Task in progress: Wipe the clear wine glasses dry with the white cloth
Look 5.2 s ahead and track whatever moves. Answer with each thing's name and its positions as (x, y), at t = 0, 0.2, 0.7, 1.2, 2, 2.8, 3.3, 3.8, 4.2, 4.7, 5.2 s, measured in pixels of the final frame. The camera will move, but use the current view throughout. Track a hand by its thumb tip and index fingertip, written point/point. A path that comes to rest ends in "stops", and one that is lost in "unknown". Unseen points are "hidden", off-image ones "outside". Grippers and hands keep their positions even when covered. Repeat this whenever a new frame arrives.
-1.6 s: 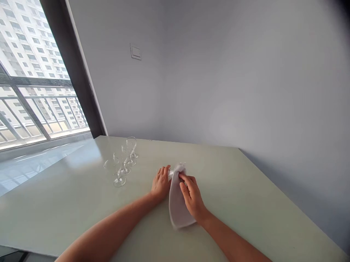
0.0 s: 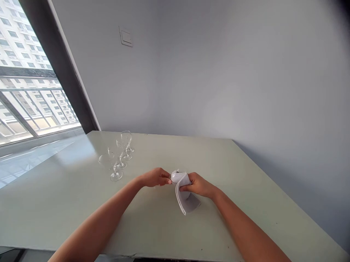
white cloth: (184, 193) (185, 178) (181, 187) (176, 168) (182, 176) (181, 175) (180, 187) (181, 176) (178, 174) (179, 179) (167, 196)
clear wine glass: (174, 177) (178, 167) (177, 173) (172, 171) (178, 173) (183, 165) (173, 165) (167, 164) (161, 163) (164, 161) (152, 153)
left hand: (172, 182)/(165, 186) (172, 172)/(171, 169) (173, 175)/(167, 182) (166, 171)/(166, 173) (169, 176)/(175, 171) (176, 177)/(180, 168) (174, 171)/(176, 162) (171, 166)/(169, 159) (165, 160)/(163, 159) (166, 160)/(168, 160) (152, 151)/(153, 151)
right hand: (181, 190)/(181, 188) (183, 174)/(180, 175) (182, 182)/(182, 182) (178, 179)/(177, 163) (185, 168)/(184, 167) (180, 172)/(176, 171) (178, 175)/(172, 180) (182, 172)/(179, 174) (179, 181)/(179, 169) (178, 179)/(176, 173) (167, 204)/(166, 181)

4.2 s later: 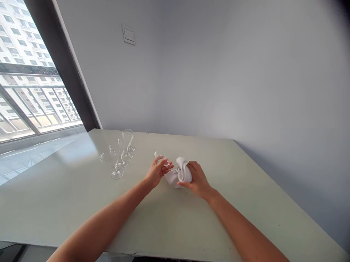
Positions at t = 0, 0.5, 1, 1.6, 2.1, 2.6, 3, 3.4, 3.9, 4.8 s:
white cloth: (180, 173) (181, 178) (169, 195) (170, 202) (170, 202) (170, 202) (170, 202) (170, 202) (170, 202) (165, 197)
clear wine glass: (163, 162) (167, 161) (154, 151) (173, 168) (206, 157) (224, 151) (226, 152) stops
left hand: (167, 159)/(165, 158) (168, 159)/(170, 159) (154, 149)/(155, 150) (180, 176)/(170, 160) (177, 173)/(173, 161) (174, 173)/(172, 164) (174, 174)/(173, 165) (174, 174)/(173, 165) (174, 175)/(174, 166) (110, 173)/(99, 170)
right hand: (181, 180)/(181, 168) (180, 179)/(178, 172) (168, 204)/(167, 180) (178, 176)/(177, 172) (201, 161)/(201, 159) (218, 155)/(219, 153) (222, 156)/(223, 155) (221, 156)/(222, 155) (222, 156)/(225, 156) (170, 190)/(178, 193)

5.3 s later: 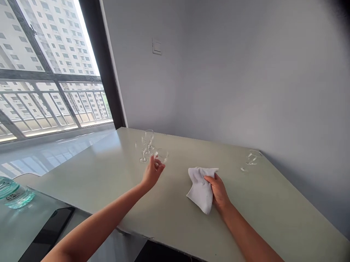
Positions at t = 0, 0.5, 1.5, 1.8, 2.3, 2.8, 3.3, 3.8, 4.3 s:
white cloth: (201, 188) (197, 191) (200, 195) (201, 190) (201, 189) (204, 183) (195, 172) (202, 179) (191, 177)
clear wine glass: (159, 158) (184, 173) (191, 182) (193, 177) (195, 176) (191, 176) (190, 173) (200, 182) (199, 172)
left hand: (163, 165)/(159, 158) (188, 177)/(187, 164) (190, 181)/(187, 191) (188, 179)/(188, 178) (188, 180)/(188, 176) (184, 178)/(184, 181) (180, 177)/(179, 182) (191, 184)/(193, 180) (187, 180)/(195, 171)
right hand: (205, 177)/(205, 174) (193, 186)/(191, 171) (199, 187)/(199, 191) (201, 183)/(198, 184) (203, 177)/(199, 179) (205, 182)/(200, 181) (194, 187)/(191, 175) (210, 171)/(205, 176) (193, 180)/(190, 176)

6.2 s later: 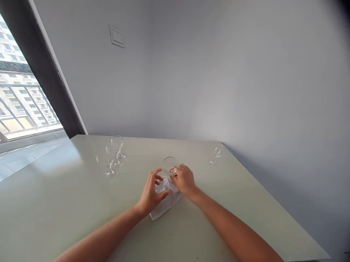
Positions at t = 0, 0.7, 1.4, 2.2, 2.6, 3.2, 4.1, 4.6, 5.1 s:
white cloth: (166, 198) (166, 198) (165, 194) (180, 186) (178, 185) (165, 187) (163, 193) (170, 198) (170, 198)
clear wine glass: (170, 169) (207, 157) stops
clear wine glass: (107, 165) (107, 165) (107, 165) (119, 162) (157, 170) (161, 180) (162, 179) (165, 193) (166, 189)
left hand: (168, 190)/(162, 171) (169, 201)/(174, 196) (132, 174)/(134, 171) (127, 165)/(119, 161) (158, 176)/(153, 163) (162, 186)/(164, 171) (157, 181)/(164, 174) (164, 199)/(161, 202) (163, 194)/(156, 198)
right hand: (172, 173)/(170, 173) (203, 159)/(203, 162) (169, 208)/(165, 200) (189, 163)/(190, 167) (187, 171)/(186, 175) (168, 192)/(167, 189) (170, 181)/(166, 181) (173, 199)/(172, 202) (171, 200)/(169, 198)

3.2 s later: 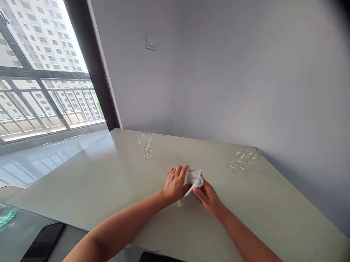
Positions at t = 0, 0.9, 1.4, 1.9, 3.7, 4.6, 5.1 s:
white cloth: (192, 183) (189, 189) (198, 195) (197, 195) (203, 183) (195, 190) (191, 198)
clear wine glass: (186, 176) (189, 176) (192, 189) (193, 186) (200, 188) (200, 175) (187, 175)
left hand: (187, 183)/(189, 168) (183, 176)/(190, 171) (190, 195)/(186, 197) (188, 189)/(180, 192) (192, 190)/(192, 184) (192, 187)/(193, 172) (190, 182)/(189, 171)
right hand: (195, 189)/(193, 186) (196, 178)/(192, 178) (200, 196)/(199, 199) (198, 197)/(195, 195) (206, 175)/(202, 179) (195, 181)/(190, 181) (191, 190)/(189, 194)

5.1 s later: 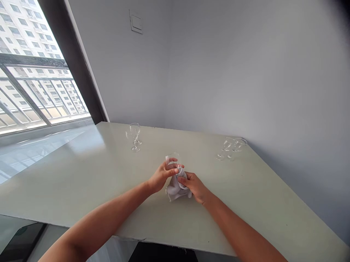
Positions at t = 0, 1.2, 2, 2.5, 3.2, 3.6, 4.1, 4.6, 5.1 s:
white cloth: (178, 186) (179, 188) (182, 202) (182, 202) (182, 203) (182, 190) (190, 175) (179, 178) (180, 175)
clear wine glass: (173, 164) (172, 163) (185, 157) (213, 148) stops
clear wine glass: (133, 140) (133, 140) (133, 140) (133, 140) (133, 140) (134, 142) (171, 158) (176, 162) (179, 166)
left hand: (178, 171)/(177, 161) (170, 159)/(168, 154) (182, 181)/(180, 162) (177, 176)/(183, 172) (137, 142)/(124, 139) (140, 142)/(133, 138) (171, 164)/(167, 150) (174, 170)/(175, 156) (174, 170)/(179, 161)
right hand: (178, 179)/(177, 183) (186, 168)/(176, 173) (190, 161)/(188, 162) (209, 154)/(208, 158) (177, 181)/(188, 185) (187, 166)/(183, 167) (196, 162)/(195, 156) (178, 176)/(175, 171) (183, 169)/(178, 171)

